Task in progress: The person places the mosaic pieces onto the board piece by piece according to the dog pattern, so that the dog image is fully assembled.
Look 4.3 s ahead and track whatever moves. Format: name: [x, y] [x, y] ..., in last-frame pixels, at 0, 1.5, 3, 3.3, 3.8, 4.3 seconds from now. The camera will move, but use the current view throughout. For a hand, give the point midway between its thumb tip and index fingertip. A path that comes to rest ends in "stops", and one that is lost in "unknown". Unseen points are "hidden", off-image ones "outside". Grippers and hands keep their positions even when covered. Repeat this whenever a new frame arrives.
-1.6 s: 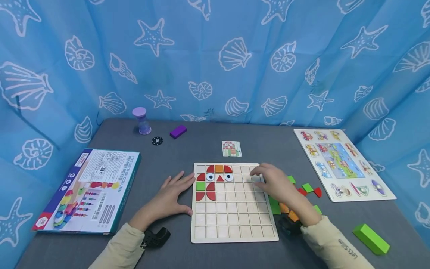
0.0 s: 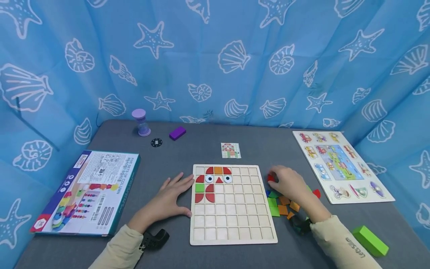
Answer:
red quarter-circle tile: [271, 177] [228, 188] stops
red quarter-circle tile: hidden [291, 189] [278, 188] [278, 188] [272, 184] [232, 197]
right hand: [270, 180] [294, 192] [281, 189] [280, 191] [271, 188] [233, 200]

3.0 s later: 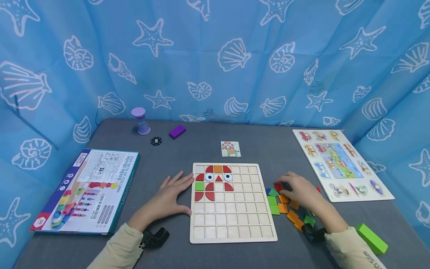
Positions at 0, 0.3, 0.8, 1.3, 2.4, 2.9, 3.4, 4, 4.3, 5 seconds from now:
red quarter-circle tile: [278, 187] [278, 186] [272, 183] [232, 195] stops
orange square tile: [284, 199] [284, 199] [284, 199] [284, 199] [284, 199] [286, 199] [240, 189] [220, 196] stops
right hand: [281, 188] [280, 189] [271, 187] [233, 199] [282, 195] [287, 200] [243, 192] [221, 198] [232, 193] [291, 178]

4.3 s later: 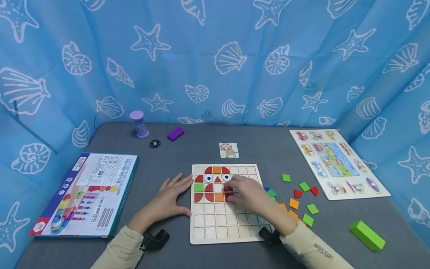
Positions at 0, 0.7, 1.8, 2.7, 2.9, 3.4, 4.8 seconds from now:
light green square tile: [286, 178] [286, 176] [219, 206] stops
light green square tile: [271, 200] [271, 200] [271, 200] [271, 200] [271, 200] [271, 199] [221, 219]
right hand: [231, 193] [289, 178] [221, 209] [272, 198] [274, 203] [273, 201] [224, 222]

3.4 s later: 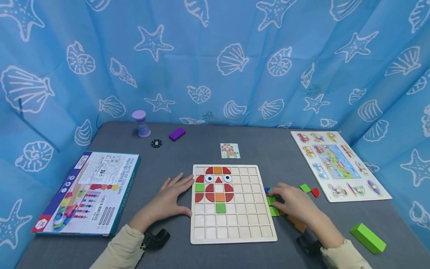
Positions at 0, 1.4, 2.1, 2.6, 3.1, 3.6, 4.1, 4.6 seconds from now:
light green square tile: [271, 200] [221, 219] stops
light green square tile: [274, 211] [274, 211] [275, 214] [260, 210] [223, 229] stops
right hand: [273, 202] [225, 222] [277, 217] [260, 214] [226, 232] [224, 236] [252, 217] [285, 213]

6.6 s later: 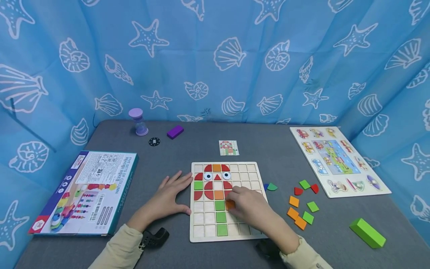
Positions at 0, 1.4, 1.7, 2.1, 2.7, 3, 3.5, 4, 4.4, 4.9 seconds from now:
orange square tile: [294, 201] [272, 198] [236, 215] [232, 216] stops
orange square tile: [293, 214] [293, 214] [293, 214] [293, 214] [293, 214] [292, 214] [280, 208] [244, 203] [241, 204] [240, 205]
right hand: [231, 207] [273, 202] [239, 217] [234, 218] [254, 213] [290, 216] [282, 212] [245, 205] [243, 206] [262, 205]

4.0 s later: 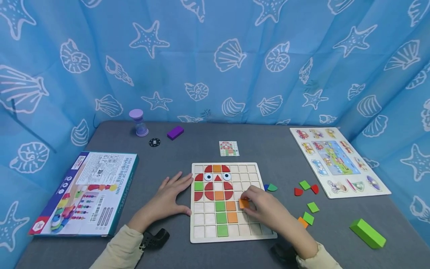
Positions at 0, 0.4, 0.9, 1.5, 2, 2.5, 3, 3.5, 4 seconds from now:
orange square tile: [303, 223] [303, 223] [302, 222] [302, 222] [276, 215] [245, 217] stops
right hand: [245, 206] [243, 206] [262, 205] [302, 227] [275, 218] [244, 219] [242, 219] [250, 214] [276, 188]

